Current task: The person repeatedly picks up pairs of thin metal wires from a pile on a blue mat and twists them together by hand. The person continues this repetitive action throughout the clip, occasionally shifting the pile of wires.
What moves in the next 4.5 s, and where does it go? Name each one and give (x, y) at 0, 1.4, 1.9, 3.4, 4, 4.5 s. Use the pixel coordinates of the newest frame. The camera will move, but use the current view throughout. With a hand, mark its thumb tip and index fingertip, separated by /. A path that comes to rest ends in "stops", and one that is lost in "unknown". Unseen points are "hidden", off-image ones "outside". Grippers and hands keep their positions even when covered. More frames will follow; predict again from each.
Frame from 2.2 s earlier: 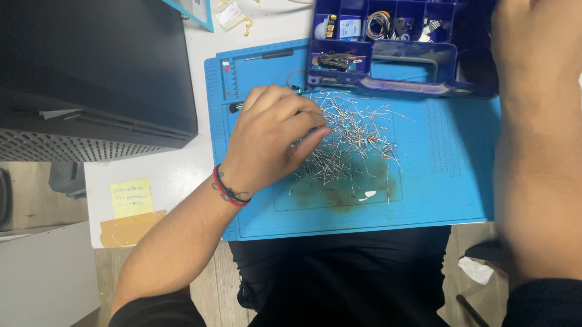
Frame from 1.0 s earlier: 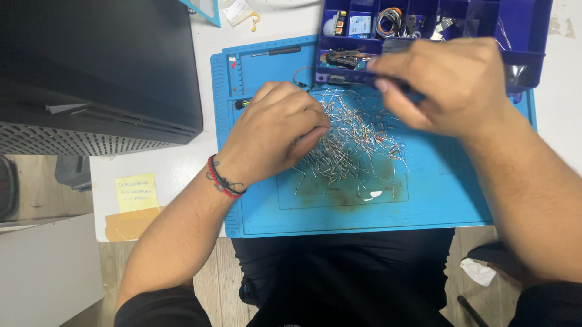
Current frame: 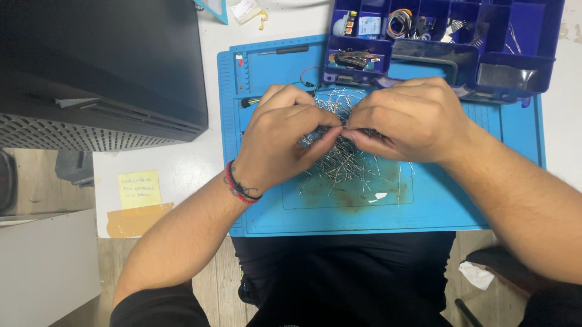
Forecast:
right hand: (343, 128)/(353, 122) (354, 127)/(353, 127) (358, 122)/(360, 124) (354, 126)/(354, 117) (349, 124)/(349, 119) (351, 116)/(355, 112)

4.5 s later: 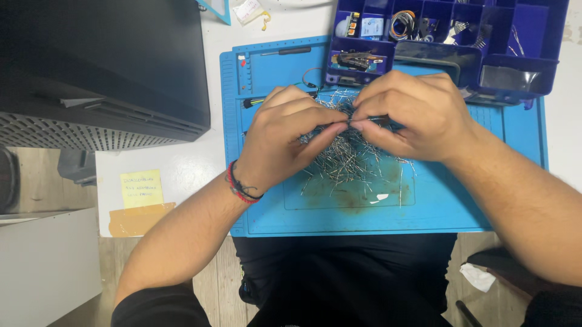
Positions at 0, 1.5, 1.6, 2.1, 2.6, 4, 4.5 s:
thin metal wire strand: (349, 123) (351, 129) (351, 129) (351, 129) (349, 129) (369, 91) hidden
left hand: (345, 127)/(341, 121) (348, 131)/(340, 129) (347, 131)/(341, 129) (347, 133)/(335, 131) (350, 143)/(337, 127) (333, 110)/(327, 109) (337, 116)/(333, 119)
right hand: (354, 117)/(357, 114) (355, 130)/(360, 123) (354, 128)/(360, 123) (354, 126)/(360, 122) (356, 125)/(360, 125) (383, 82)/(395, 81) outside

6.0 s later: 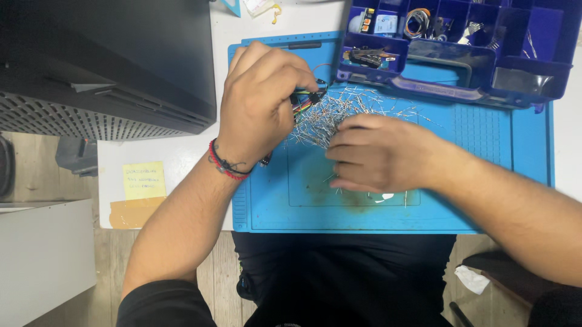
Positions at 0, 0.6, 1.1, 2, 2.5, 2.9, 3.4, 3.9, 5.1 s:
pile of thin metal wires: (350, 132) (351, 133) (350, 134) (349, 138) (349, 140) (348, 140) (348, 142) (349, 142) (352, 147)
left hand: (271, 84)/(311, 92) (301, 111)/(299, 92) (292, 136)/(300, 93) (269, 111)/(283, 99) (271, 108)/(283, 97) (272, 106)/(281, 95) (273, 106)/(284, 96) (277, 106)/(282, 96) (304, 124)/(294, 109)
right hand: (328, 185)/(343, 167) (328, 191)/(313, 147) (320, 189)/(301, 124) (312, 193)/(297, 146) (311, 190)/(298, 135) (314, 186)/(308, 125) (316, 182)/(308, 123) (315, 193)/(300, 135) (333, 176)/(330, 104)

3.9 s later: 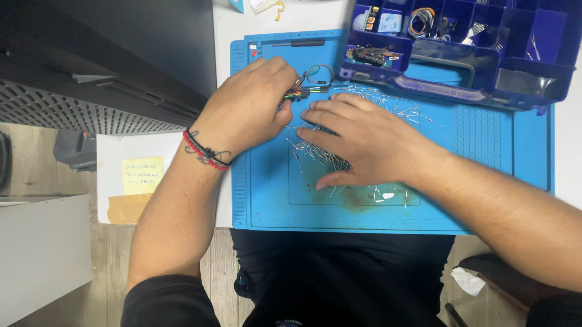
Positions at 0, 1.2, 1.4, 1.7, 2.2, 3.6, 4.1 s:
pile of thin metal wires: (351, 141) (354, 145) (355, 147) (357, 146) (357, 147) (364, 146) (364, 146)
bundle of colored jumper wires: (295, 94) (300, 102) stops
left hand: (279, 103)/(284, 93) (306, 122)/(295, 106) (306, 122)/(296, 107) (312, 127)/(297, 106) (311, 113)/(301, 98) (321, 114)/(297, 101) (324, 107)/(301, 101)
right hand: (315, 191)/(301, 133) (334, 174)/(332, 102) (326, 184)/(329, 105) (328, 173)/(337, 106) (323, 176)/(344, 103) (424, 130)/(403, 106) (425, 130)/(414, 130)

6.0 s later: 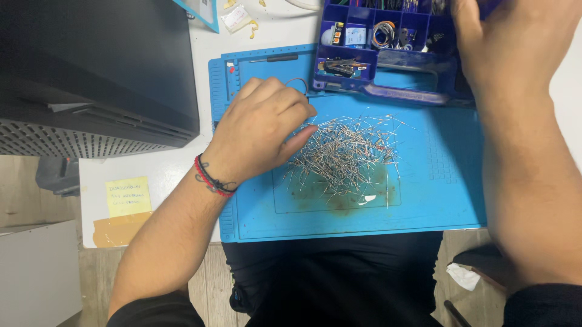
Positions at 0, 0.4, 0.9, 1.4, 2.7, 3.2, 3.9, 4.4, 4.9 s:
left hand: (315, 127)/(308, 117) (323, 174)/(330, 136) (315, 136)/(306, 147) (314, 136)/(307, 139) (328, 126)/(321, 125) (323, 125)/(322, 124) (328, 127)/(324, 125) (322, 123)/(325, 126) (320, 121)/(327, 125)
right hand: outside (416, 28)/(422, 22) (362, 86)/(372, 87) (336, 140)/(340, 127) (327, 127)/(342, 117) (337, 123)/(342, 117) stops

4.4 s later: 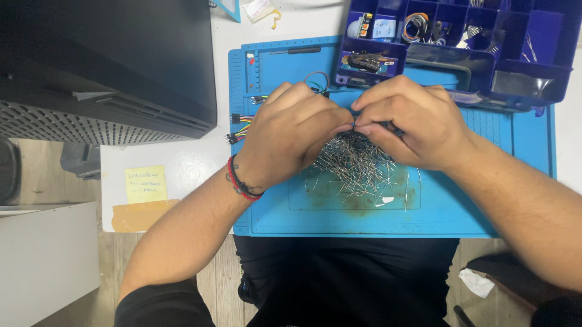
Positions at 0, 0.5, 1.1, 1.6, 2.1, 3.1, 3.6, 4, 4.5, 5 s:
left hand: (344, 121)/(346, 123) (341, 118)/(348, 122) (340, 118)/(348, 123) (339, 118)/(346, 129) (349, 128)/(350, 127) (341, 115)/(346, 104) (351, 127)/(352, 122) (318, 106)/(334, 98) (326, 141)/(328, 130) (326, 125)/(325, 126)
right hand: (363, 123)/(361, 119) (362, 121)/(361, 116) (361, 121)/(361, 119) (361, 122)/(361, 120) (360, 123)/(361, 108) (441, 33)/(484, 22) outside unknown

